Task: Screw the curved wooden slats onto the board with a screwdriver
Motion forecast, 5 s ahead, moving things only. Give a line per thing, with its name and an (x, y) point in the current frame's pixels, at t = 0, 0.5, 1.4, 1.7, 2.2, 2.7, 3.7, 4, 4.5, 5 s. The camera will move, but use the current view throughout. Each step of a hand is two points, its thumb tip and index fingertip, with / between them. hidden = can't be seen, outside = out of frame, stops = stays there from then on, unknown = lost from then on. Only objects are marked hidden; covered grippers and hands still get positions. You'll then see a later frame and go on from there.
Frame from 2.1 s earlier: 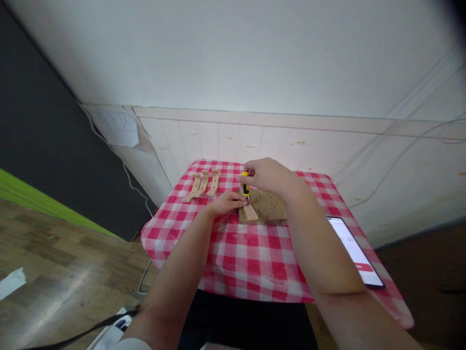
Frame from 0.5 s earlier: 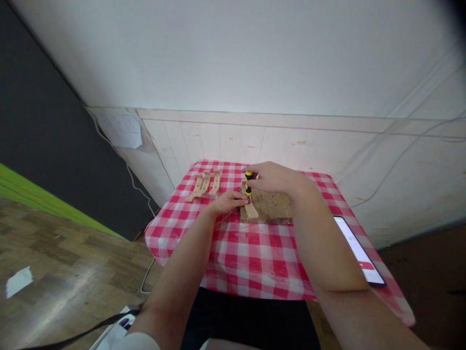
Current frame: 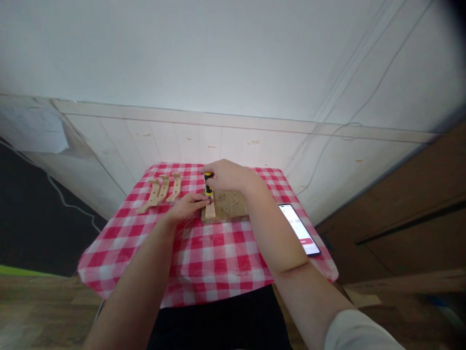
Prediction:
right hand: (209, 179)/(202, 178) (206, 178)/(206, 181) (202, 177)/(205, 181) (201, 176)/(212, 178) (207, 174)/(211, 172) (203, 177)/(209, 176) (202, 177)/(206, 175) (206, 178)/(206, 179) stops

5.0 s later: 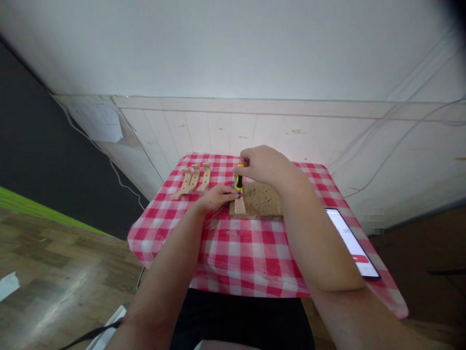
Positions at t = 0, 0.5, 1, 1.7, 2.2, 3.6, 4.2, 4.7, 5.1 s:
yellow and black screwdriver: (240, 180) (241, 179) (239, 180) (238, 182) (239, 180) (258, 164) (264, 175) (263, 181) (264, 184)
left hand: (242, 198)/(242, 199) (241, 197)/(242, 199) (241, 197)/(242, 199) (241, 197)/(242, 198) (241, 197)/(242, 198) (237, 188)/(239, 178) (236, 188)/(238, 178) (237, 190)/(238, 179) (221, 184)/(220, 170)
right hand: (239, 169)/(241, 168) (239, 169)/(242, 167) (235, 171)/(239, 168) (236, 171)/(239, 172) (238, 166)/(245, 167) (262, 154)/(267, 159) (267, 160)/(275, 170) (268, 165)/(272, 174) (269, 168)/(277, 177)

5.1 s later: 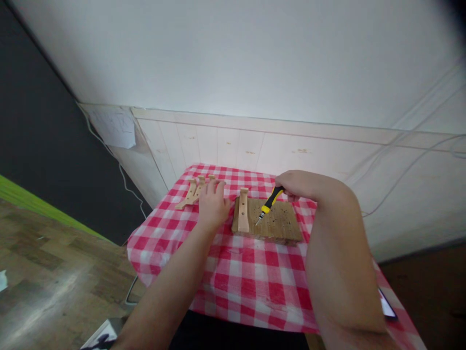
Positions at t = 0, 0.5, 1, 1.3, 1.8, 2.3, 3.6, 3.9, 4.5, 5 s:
yellow and black screwdriver: (271, 201) (248, 202) (214, 208) (217, 204) (268, 183) (279, 181) (256, 193) (254, 193) (279, 173) (273, 178)
curved wooden slat: (212, 181) (212, 181) (207, 190) (208, 185) (265, 188) (263, 208) (258, 215) stops
left hand: (226, 198)/(227, 183) (213, 198)/(216, 191) (212, 202)/(208, 188) (210, 197)/(213, 192) (250, 207)/(250, 208) (259, 216)/(258, 215) (254, 208)/(246, 188) (251, 203)/(248, 190) (224, 195)/(229, 190) (226, 205)/(225, 209)
right hand: (276, 186)/(284, 195) (250, 179)/(257, 191) (221, 188)/(229, 198) (224, 185)/(230, 195) (272, 163)/(272, 174) (289, 160)/(291, 172) (261, 183)/(257, 188) (260, 184)/(257, 188) (284, 158)/(279, 162) (279, 162)/(278, 168)

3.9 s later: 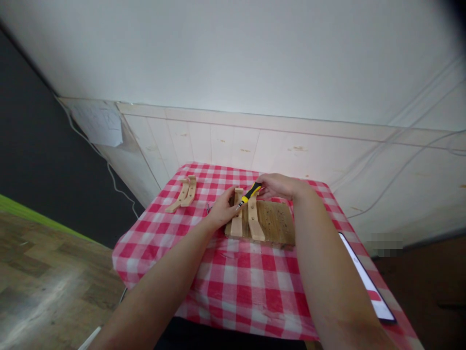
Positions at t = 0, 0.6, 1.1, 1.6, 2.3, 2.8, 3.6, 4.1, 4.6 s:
yellow and black screwdriver: (250, 193) (275, 172) (269, 178) (270, 179) (272, 182) (274, 183) (271, 183) (260, 185) (258, 191)
small dark screw: hidden hidden hidden (221, 207) (224, 197) (252, 204) (251, 204) (249, 203) hidden
left hand: (246, 204)/(243, 191) (218, 197)/(223, 190) (220, 207)/(219, 210) (220, 208)/(221, 211) (226, 198)/(227, 201) (252, 208)/(255, 207) (252, 204)/(253, 206) (250, 204)/(252, 205) (245, 200)/(248, 203)
right hand: (255, 184)/(252, 188) (280, 156)/(276, 161) (275, 161)/(274, 167) (275, 162)/(274, 170) (276, 166)/(276, 173) (278, 170)/(280, 175) (276, 171)/(276, 176) (265, 171)/(267, 178) (258, 179)/(260, 184)

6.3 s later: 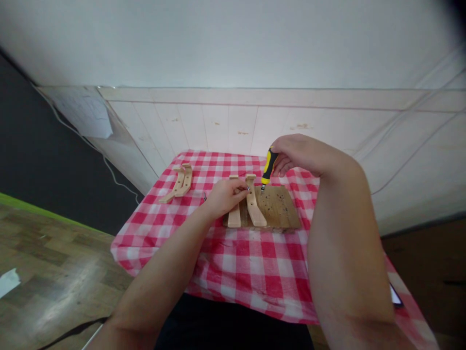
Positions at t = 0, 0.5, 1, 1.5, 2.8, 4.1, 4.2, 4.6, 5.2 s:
yellow and black screwdriver: (269, 167) (264, 160) (259, 164) (258, 166) (254, 172) (255, 169) (255, 168) (254, 169) (258, 169)
left hand: (248, 191)/(250, 191) (250, 191)/(252, 190) (251, 191)/(253, 191) (250, 191)/(253, 191) (250, 191)/(252, 192) (244, 196)/(253, 190) (244, 200)/(254, 189) (249, 196)/(254, 194) (249, 191)/(255, 193)
right hand: (269, 152)/(270, 162) (266, 143)/(265, 149) (259, 153)/(260, 155) (259, 154)/(259, 156) (256, 162)/(255, 161) (256, 160)/(249, 158) (255, 159)/(249, 159) (254, 157)/(253, 160) (261, 158)/(257, 160)

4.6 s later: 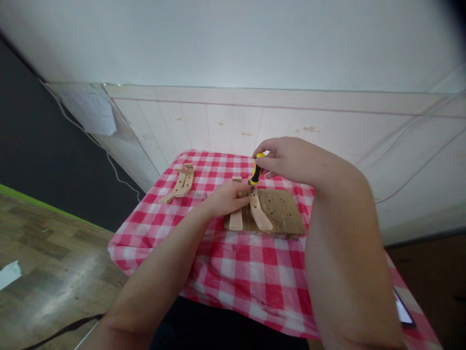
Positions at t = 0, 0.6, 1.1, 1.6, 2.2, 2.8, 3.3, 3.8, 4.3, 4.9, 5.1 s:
yellow and black screwdriver: (257, 172) (262, 172) (262, 173) (265, 172) (252, 173) (263, 172) (258, 171) (264, 170) (267, 170) (264, 170) (261, 170)
right hand: (257, 160)/(256, 163) (265, 161)/(261, 163) (268, 162)/(263, 164) (272, 160)/(266, 164) (254, 167)/(245, 151) (263, 176)/(261, 164) (255, 178)/(251, 171) (255, 178)/(260, 171) (256, 179)/(258, 172) (260, 179)/(256, 173) (254, 180)/(259, 172)

